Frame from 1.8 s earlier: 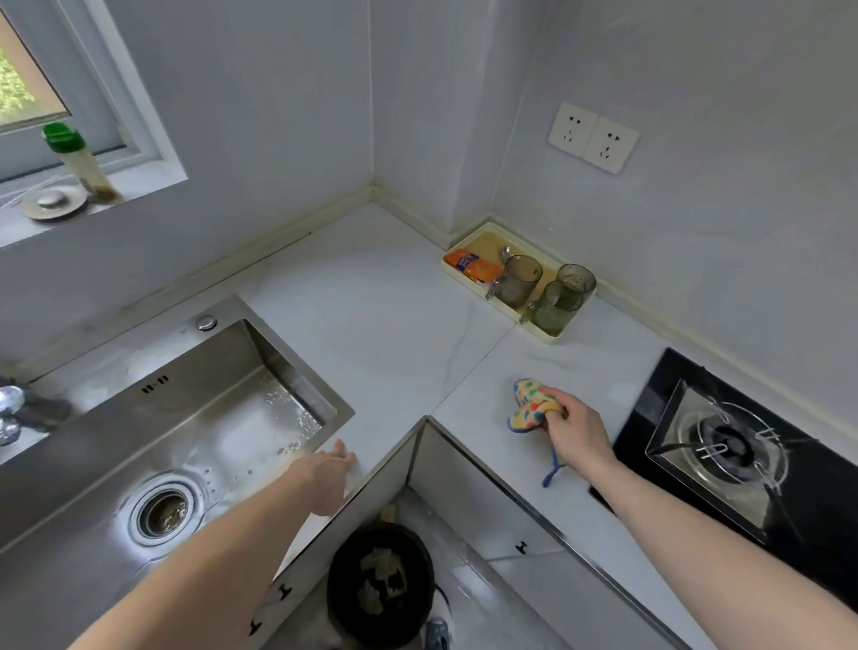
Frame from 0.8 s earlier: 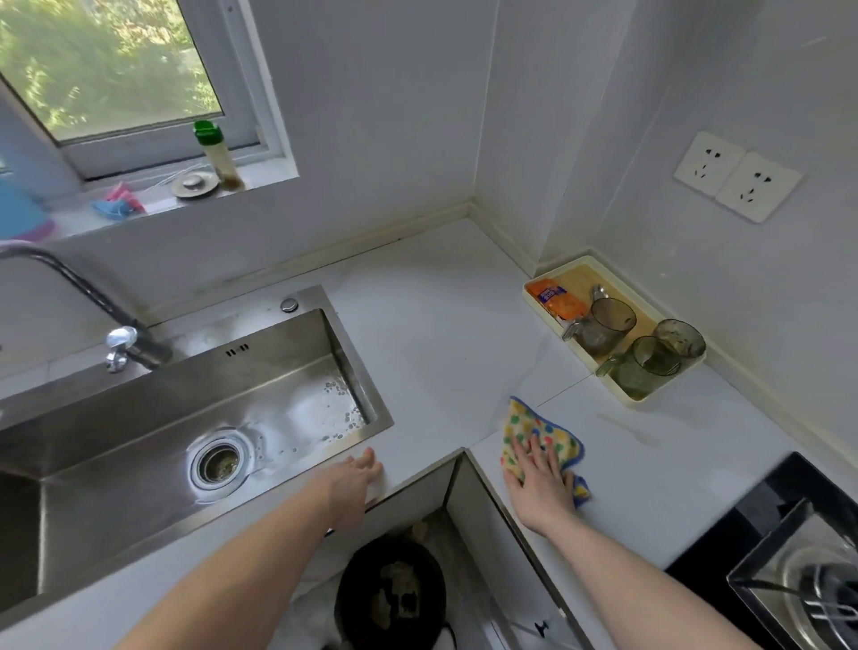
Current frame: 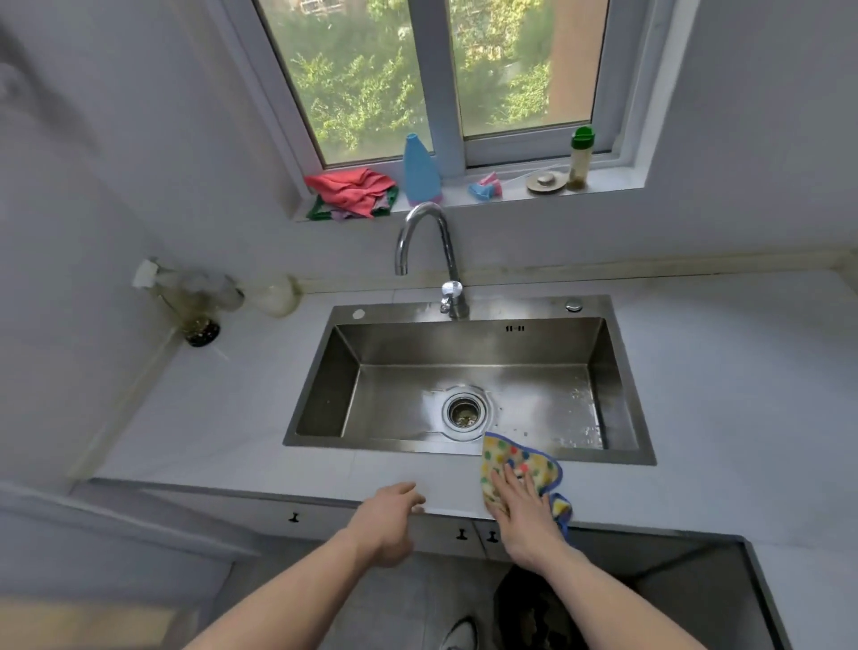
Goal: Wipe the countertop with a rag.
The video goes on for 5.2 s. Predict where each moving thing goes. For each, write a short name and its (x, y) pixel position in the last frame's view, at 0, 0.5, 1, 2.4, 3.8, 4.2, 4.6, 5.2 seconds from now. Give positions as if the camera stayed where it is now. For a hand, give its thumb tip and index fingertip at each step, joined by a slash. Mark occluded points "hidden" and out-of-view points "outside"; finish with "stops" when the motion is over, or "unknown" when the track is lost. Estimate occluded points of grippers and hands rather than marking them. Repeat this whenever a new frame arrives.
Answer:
yellow polka-dot rag with blue trim: (521, 477) (439, 463) (467, 473) outside outside outside outside outside
left hand: (401, 534)/(423, 496) (427, 507)/(453, 467) (481, 501)/(480, 510) outside outside outside outside outside
right hand: (495, 501)/(495, 464) (530, 509)/(542, 474) outside unknown

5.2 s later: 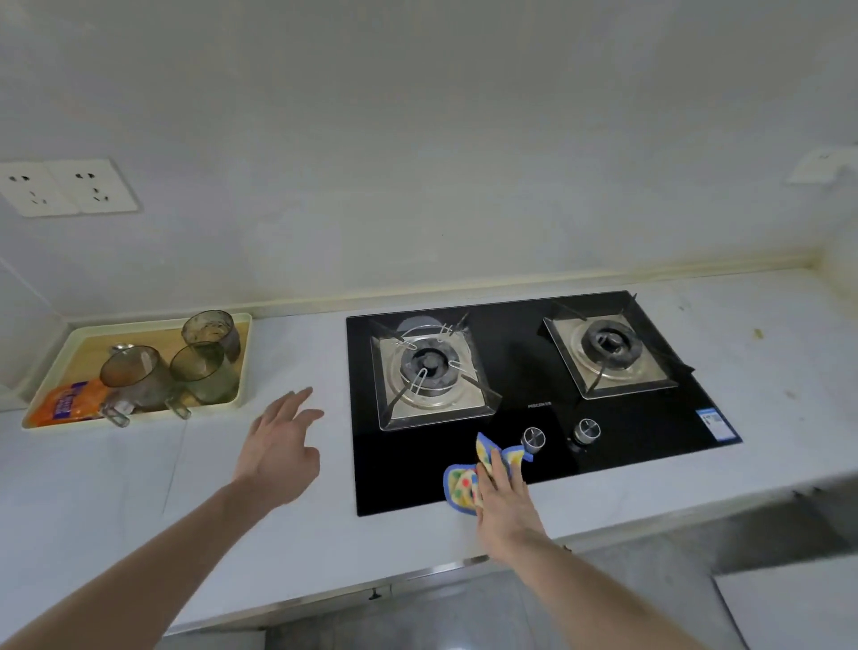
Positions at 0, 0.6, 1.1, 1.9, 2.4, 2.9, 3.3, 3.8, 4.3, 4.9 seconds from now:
yellow polka-dot rag with blue trim: (483, 474) (582, 514) (728, 454) (764, 442) (812, 413) (787, 364) (788, 368) (806, 331) (730, 358) (796, 345)
left hand: (304, 447)/(320, 407) (424, 498)/(438, 461) (580, 449)/(584, 418) (673, 417)/(676, 390) (738, 377)/(733, 353) (763, 374)/(747, 351) (776, 398)/(763, 373) (726, 427)/(701, 383) (717, 434)/(693, 388) (729, 398)/(721, 370)
right hand: (484, 505)/(484, 456) (586, 550)/(593, 504) (735, 494)/(731, 439) (752, 469)/(760, 438) (807, 437)/(803, 412) (788, 392)/(763, 371) (810, 387)/(785, 368) (799, 342)/(802, 322) (733, 380)/(715, 355) (793, 360)/(789, 338)

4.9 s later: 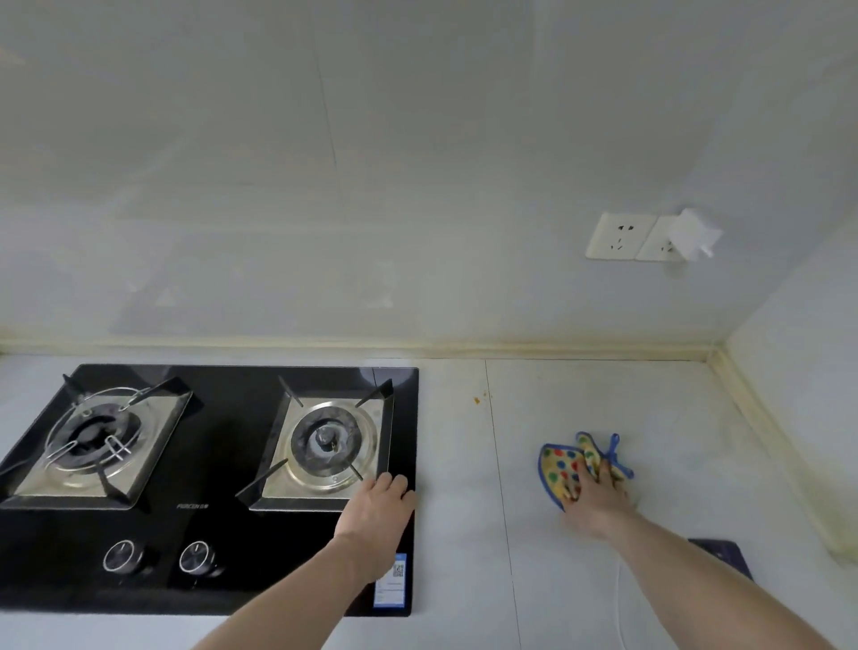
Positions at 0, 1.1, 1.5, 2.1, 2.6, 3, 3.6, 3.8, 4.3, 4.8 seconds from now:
yellow polka-dot rag with blue trim: (579, 469) (583, 408) (483, 400) (508, 445) (606, 393) (498, 383) (571, 390) (556, 385) (447, 431) (463, 561)
left hand: (381, 536)/(403, 494) (391, 535)/(414, 460) (384, 532)/(409, 459) (390, 533)/(413, 451) (389, 536)/(415, 450) (389, 510)/(413, 451) (389, 515)/(414, 448) (394, 502)/(416, 444) (384, 513)/(407, 446) (399, 522)/(416, 467)
right hand: (562, 490)/(581, 457) (565, 427)/(585, 398) (482, 428)/(478, 390) (511, 469)/(511, 431) (581, 403)/(608, 384) (483, 403)/(486, 373) (561, 407)/(572, 383) (540, 402)/(553, 375) (444, 461)/(433, 423) (467, 620)/(457, 563)

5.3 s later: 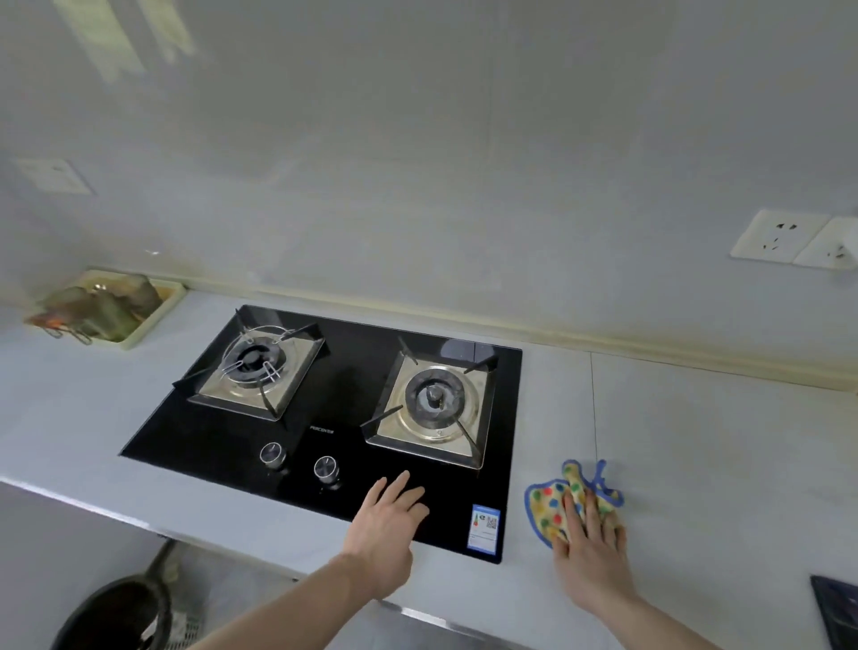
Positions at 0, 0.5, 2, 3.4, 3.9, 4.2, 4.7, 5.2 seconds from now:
yellow polka-dot rag with blue trim: (571, 505) (531, 558) (283, 420) (103, 375) outside outside outside outside
left hand: (402, 532)/(429, 493) (258, 598)/(289, 540) (21, 535)/(45, 489) outside outside outside outside outside
right hand: (556, 534)/(564, 494) (481, 584)/(502, 557) (252, 429)/(263, 425) (77, 392)/(86, 370) outside outside outside outside

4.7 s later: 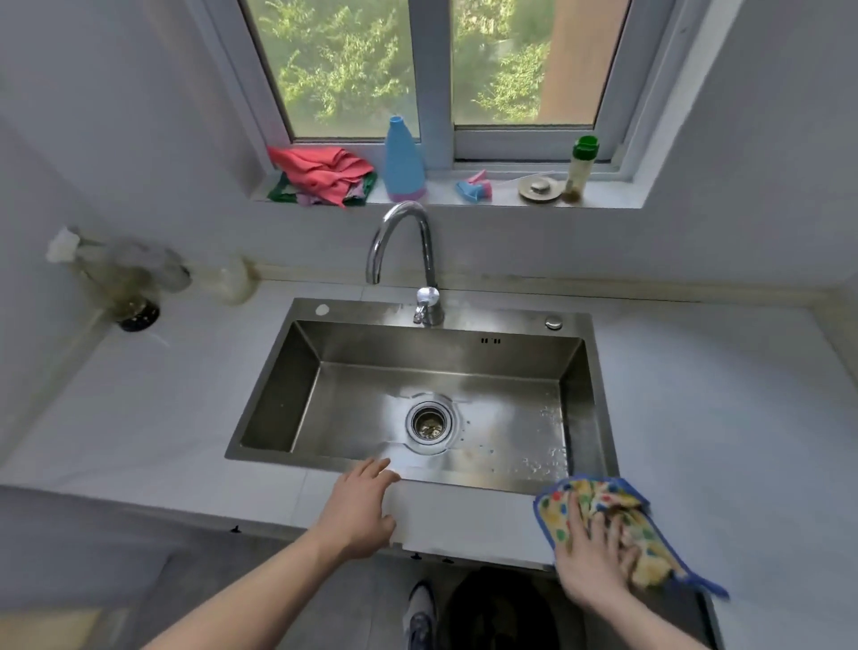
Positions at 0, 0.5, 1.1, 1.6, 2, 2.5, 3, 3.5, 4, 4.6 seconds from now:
yellow polka-dot rag with blue trim: (606, 528) (357, 514) (363, 522) (278, 501) (153, 451) (196, 369) (241, 334) (224, 377) (197, 455) (316, 492)
left hand: (389, 515)/(399, 472) (329, 520)/(337, 478) (343, 581)/(349, 504) (259, 529)/(256, 472) (152, 443)/(141, 415) (226, 355)/(229, 339) (252, 316)/(259, 305) (237, 392)/(244, 367) (222, 483)/(239, 443) (323, 556)/(353, 499)
right hand: (561, 538)/(577, 491) (372, 492)/(358, 476) (429, 554)/(425, 515) (340, 458)/(343, 426) (246, 433)/(253, 406) (259, 405)/(264, 380) (303, 408)/(315, 386) (303, 428)/(316, 405) (313, 487)/(328, 453) (398, 579)/(412, 531)

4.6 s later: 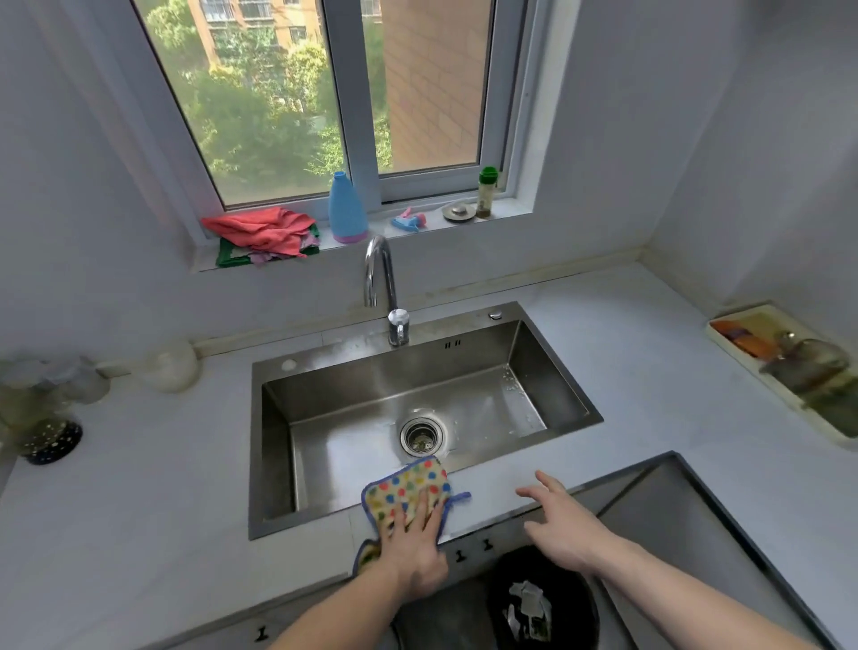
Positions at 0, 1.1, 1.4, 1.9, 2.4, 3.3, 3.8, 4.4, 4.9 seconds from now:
yellow polka-dot rag with blue trim: (404, 504) (500, 499) (482, 497) (580, 465) (666, 446) (534, 433) (409, 387) (295, 287) (247, 221)
left hand: (439, 554)/(438, 497) (495, 519)/(513, 486) (418, 481)/(445, 469) (417, 472)/(447, 455) (500, 454)/(526, 432) (477, 434)/(479, 395) (398, 367)/(396, 367) (259, 263)/(263, 265) (171, 149)/(174, 161)
right hand: (531, 522)/(516, 486) (590, 545)/(575, 502) (503, 519)/(501, 467) (579, 489)/(585, 452) (694, 431)/(699, 410) (540, 416)/(548, 409) (410, 345)/(415, 340) (316, 256)/(328, 248) (299, 172)/(303, 170)

